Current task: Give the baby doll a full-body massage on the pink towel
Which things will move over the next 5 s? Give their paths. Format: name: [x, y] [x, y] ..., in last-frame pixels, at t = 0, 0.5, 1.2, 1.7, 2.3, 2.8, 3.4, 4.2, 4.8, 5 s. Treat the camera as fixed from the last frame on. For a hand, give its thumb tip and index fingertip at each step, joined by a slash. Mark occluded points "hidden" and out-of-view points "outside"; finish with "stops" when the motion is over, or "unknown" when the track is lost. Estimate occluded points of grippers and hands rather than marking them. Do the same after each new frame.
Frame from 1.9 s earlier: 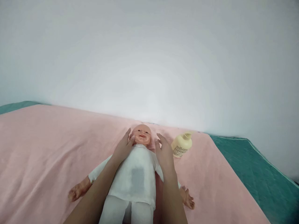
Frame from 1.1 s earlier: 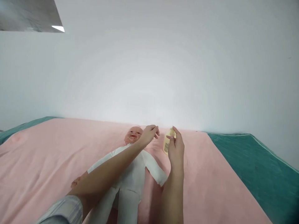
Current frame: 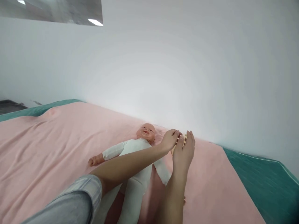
left hand: [186, 131]/[184, 133] [142, 145]/[146, 127] [119, 135]/[128, 144] [123, 141]/[131, 150] [137, 168]/[145, 163] [131, 146]/[136, 140] [126, 146]/[132, 140] [136, 170]/[142, 176] [137, 153]/[142, 145] [131, 146]/[136, 140]
right hand: [182, 136]/[186, 129] [146, 132]/[140, 123] [119, 168]/[115, 164] [134, 158]/[145, 142] [135, 176]/[149, 148] [136, 170]/[149, 147] [119, 168]/[122, 153] [138, 171]/[150, 148] [137, 172]/[150, 148] [139, 165]/[150, 148]

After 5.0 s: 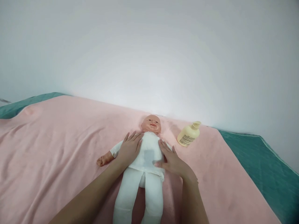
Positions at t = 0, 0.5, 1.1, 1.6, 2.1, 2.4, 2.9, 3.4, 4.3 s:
left hand: [141, 141]/[144, 134] [133, 142]/[140, 134] [134, 138]/[140, 133] [154, 169]/[158, 168] [153, 157]/[158, 147] [144, 143]/[146, 135] [133, 139]/[140, 135] [133, 140]/[140, 135] [123, 136]/[126, 130]
right hand: [154, 159]/[160, 140] [136, 178]/[129, 165] [147, 153]/[154, 137] [154, 170]/[160, 142] [154, 169]/[159, 142] [154, 169]/[159, 142] [137, 182]/[130, 162] [140, 159]/[139, 142] [169, 159]/[169, 148]

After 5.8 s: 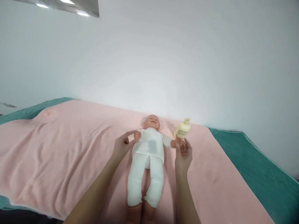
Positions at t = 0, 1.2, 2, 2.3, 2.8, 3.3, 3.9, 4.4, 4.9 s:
left hand: [136, 139]/[135, 132] [118, 132]/[116, 130] [129, 136]/[123, 130] [144, 148]/[150, 147] [145, 148]/[148, 147] unknown
right hand: [178, 144]/[185, 139] [183, 144]/[187, 141] [182, 146]/[190, 144] [160, 152]/[159, 147] [160, 151]/[160, 147] [187, 148]/[189, 147] [183, 147]/[188, 145] [159, 152]/[157, 147] [164, 149]/[167, 143]

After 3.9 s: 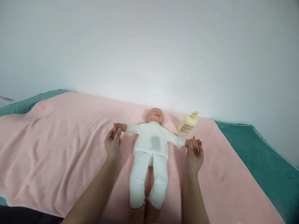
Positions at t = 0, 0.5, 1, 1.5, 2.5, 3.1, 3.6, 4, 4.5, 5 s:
left hand: [121, 129]/[119, 128] [146, 147]/[153, 146] [141, 139]/[141, 133] unknown
right hand: [190, 143]/[195, 140] [163, 149]/[161, 144] [169, 146]/[172, 140] [192, 144]/[194, 142] [164, 150]/[162, 142] [171, 146]/[174, 139] [193, 144]/[194, 141] [191, 144]/[195, 141] [165, 149]/[165, 142] [162, 149]/[160, 143]

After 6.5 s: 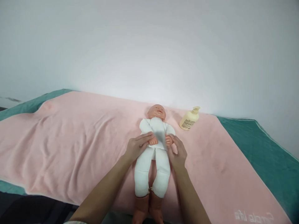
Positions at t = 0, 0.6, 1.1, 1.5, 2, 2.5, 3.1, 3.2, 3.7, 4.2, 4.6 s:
left hand: [148, 140]/[153, 136] [146, 138]/[149, 133] [118, 126]/[119, 127] [119, 125]/[120, 126] [150, 141]/[153, 137] [151, 143]/[156, 139] [120, 124]/[122, 126] [118, 125]/[121, 127] [117, 125]/[118, 127] [129, 114]/[130, 114] [139, 106]/[139, 111]
right hand: [169, 143]/[171, 136] [169, 142]/[171, 136] [194, 140]/[194, 138] [193, 139]/[196, 136] [166, 144]/[166, 137] [163, 144]/[160, 140] [192, 139]/[195, 136] [193, 140]/[195, 137] [195, 140]/[194, 138] [192, 131]/[188, 127] [182, 116]/[180, 115]

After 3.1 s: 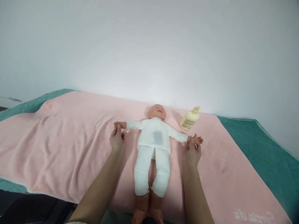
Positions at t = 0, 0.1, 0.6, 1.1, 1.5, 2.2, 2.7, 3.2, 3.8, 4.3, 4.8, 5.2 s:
left hand: [120, 124]/[122, 125] [118, 124]/[121, 127] [117, 125]/[119, 127] [129, 113]/[130, 114] [139, 106]/[139, 111] [143, 108]/[142, 116] [141, 116]/[138, 111] [128, 142]/[128, 135] [129, 136]/[126, 129] [140, 107]/[139, 110] [144, 110]/[143, 116] [143, 112]/[140, 108]
right hand: [192, 139]/[195, 136] [193, 139]/[195, 137] [195, 140]/[194, 138] [192, 130]/[188, 127] [182, 116]/[180, 115] [173, 114]/[170, 116] [176, 122]/[178, 117] [179, 157]/[182, 145] [184, 148]/[184, 140] [180, 114]/[175, 115] unknown

